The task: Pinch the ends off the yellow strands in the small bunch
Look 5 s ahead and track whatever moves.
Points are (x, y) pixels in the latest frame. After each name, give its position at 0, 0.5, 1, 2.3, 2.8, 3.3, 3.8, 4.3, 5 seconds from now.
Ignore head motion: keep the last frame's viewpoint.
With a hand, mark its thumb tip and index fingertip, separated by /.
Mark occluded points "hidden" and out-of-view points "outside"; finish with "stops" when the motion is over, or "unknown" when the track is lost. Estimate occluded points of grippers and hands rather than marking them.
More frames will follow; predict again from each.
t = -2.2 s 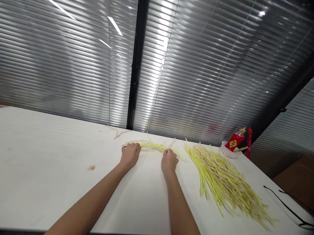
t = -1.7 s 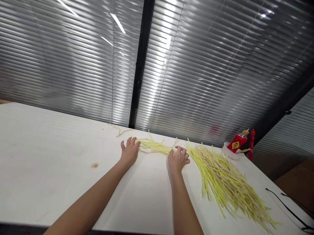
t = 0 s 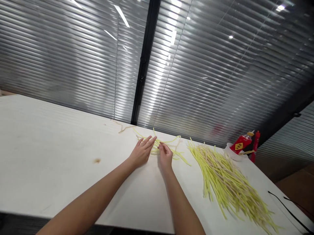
yellow fuzzy strand: (166, 142) (169, 144) (170, 144) (153, 149) (152, 147) (150, 146) (148, 151) (145, 160) (148, 163)
left hand: (149, 150)/(157, 141) (149, 149)/(153, 143) (153, 146)/(155, 144) (153, 146)/(153, 147) (151, 143)/(152, 145) (146, 140)/(148, 140) (147, 139)/(149, 139) (152, 143)/(151, 147) (158, 150)/(155, 156)
right hand: (160, 144)/(160, 142) (171, 142)/(169, 141) (164, 144)/(163, 143) (155, 150)/(155, 150) (156, 149)/(158, 151) (154, 152)/(155, 151) (152, 157)/(151, 157) (153, 150)/(153, 150) (156, 147)/(156, 148)

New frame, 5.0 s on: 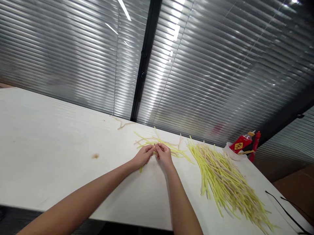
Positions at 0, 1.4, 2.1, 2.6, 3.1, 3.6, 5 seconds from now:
yellow fuzzy strand: (146, 161) (145, 162) (144, 163) (151, 166) (157, 144) (160, 145) (155, 151)
left hand: (157, 147)/(154, 153) (155, 147)/(155, 154) (155, 148)/(153, 155) (155, 151)/(157, 155) (149, 138)/(149, 139) (152, 142)/(153, 143) (155, 145)/(156, 150)

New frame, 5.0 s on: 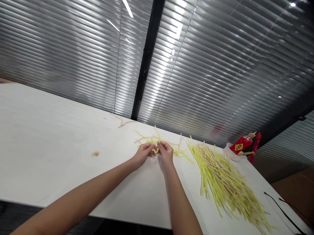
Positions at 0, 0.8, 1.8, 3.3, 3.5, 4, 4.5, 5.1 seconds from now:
yellow fuzzy strand: (156, 150) (153, 154) (157, 152) (159, 165) stops
yellow fuzzy strand: hidden hidden hidden (149, 144) (146, 140) (152, 143) (156, 151) (156, 155)
left hand: (155, 144)/(157, 149) (158, 149)/(156, 156) (155, 155)/(155, 156) (147, 137)/(148, 141) (139, 133)/(140, 136) (141, 134)/(141, 136) (149, 137)/(149, 141) (158, 153)/(157, 158)
right hand: (158, 143)/(158, 143) (156, 146)/(155, 148) (167, 142)/(166, 143) (159, 149)/(155, 147) (164, 147)/(162, 145) (163, 145)/(165, 140) (167, 142)/(168, 140) (159, 144)/(160, 143)

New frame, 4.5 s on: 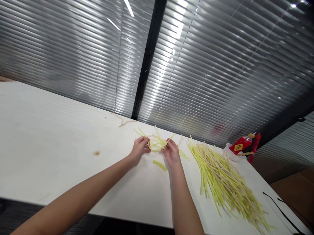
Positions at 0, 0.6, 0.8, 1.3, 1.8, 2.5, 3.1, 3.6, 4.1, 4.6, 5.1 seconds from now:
yellow fuzzy strand: (156, 151) (157, 154) (156, 150) (153, 160) (156, 157) (155, 154) (153, 147) (152, 149) (149, 147) (147, 147) (147, 148)
left hand: (150, 137)/(149, 141) (159, 152)/(157, 158) (156, 148)/(156, 151) (154, 142)/(155, 145) (155, 143)/(157, 144) (156, 145)/(159, 146) (153, 140)/(153, 143) (152, 139)/(151, 140) (151, 138)/(151, 139) (149, 137)/(148, 137) (147, 135)/(146, 135)
right hand: (168, 141)/(169, 140) (159, 144)/(161, 143) (159, 144)/(161, 144) (152, 150)/(152, 148) (153, 147)/(150, 148) (156, 145)/(155, 150) (154, 145)/(150, 150) (152, 146)/(147, 152) (150, 149)/(147, 155) (149, 150)/(147, 154) (148, 152)/(149, 156)

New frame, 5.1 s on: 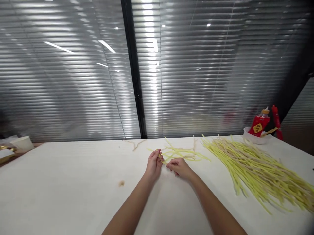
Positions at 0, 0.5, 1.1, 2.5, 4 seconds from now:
yellow fuzzy strand: (164, 163) (166, 162) (165, 156) (170, 155) (168, 158)
right hand: (167, 165)/(169, 169) (170, 162)/(170, 161) (176, 151)/(177, 153) (179, 148)/(178, 151) (173, 154)/(170, 155)

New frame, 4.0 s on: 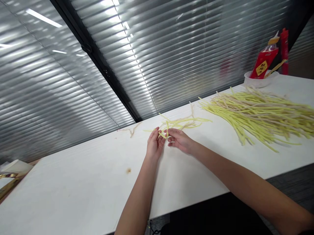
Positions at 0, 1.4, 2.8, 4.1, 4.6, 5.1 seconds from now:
yellow fuzzy strand: (164, 136) (163, 134) (179, 116) (166, 130) stops
left hand: (158, 129)/(158, 128) (163, 131)/(161, 130) (173, 137)/(171, 131) (169, 135)/(168, 132) (156, 139)/(157, 134) (174, 201)/(168, 178)
right hand: (168, 130)/(165, 132) (165, 137)/(164, 134) (177, 120)/(175, 124) (169, 133)/(168, 138) (169, 131)/(170, 136) (169, 131)/(168, 134)

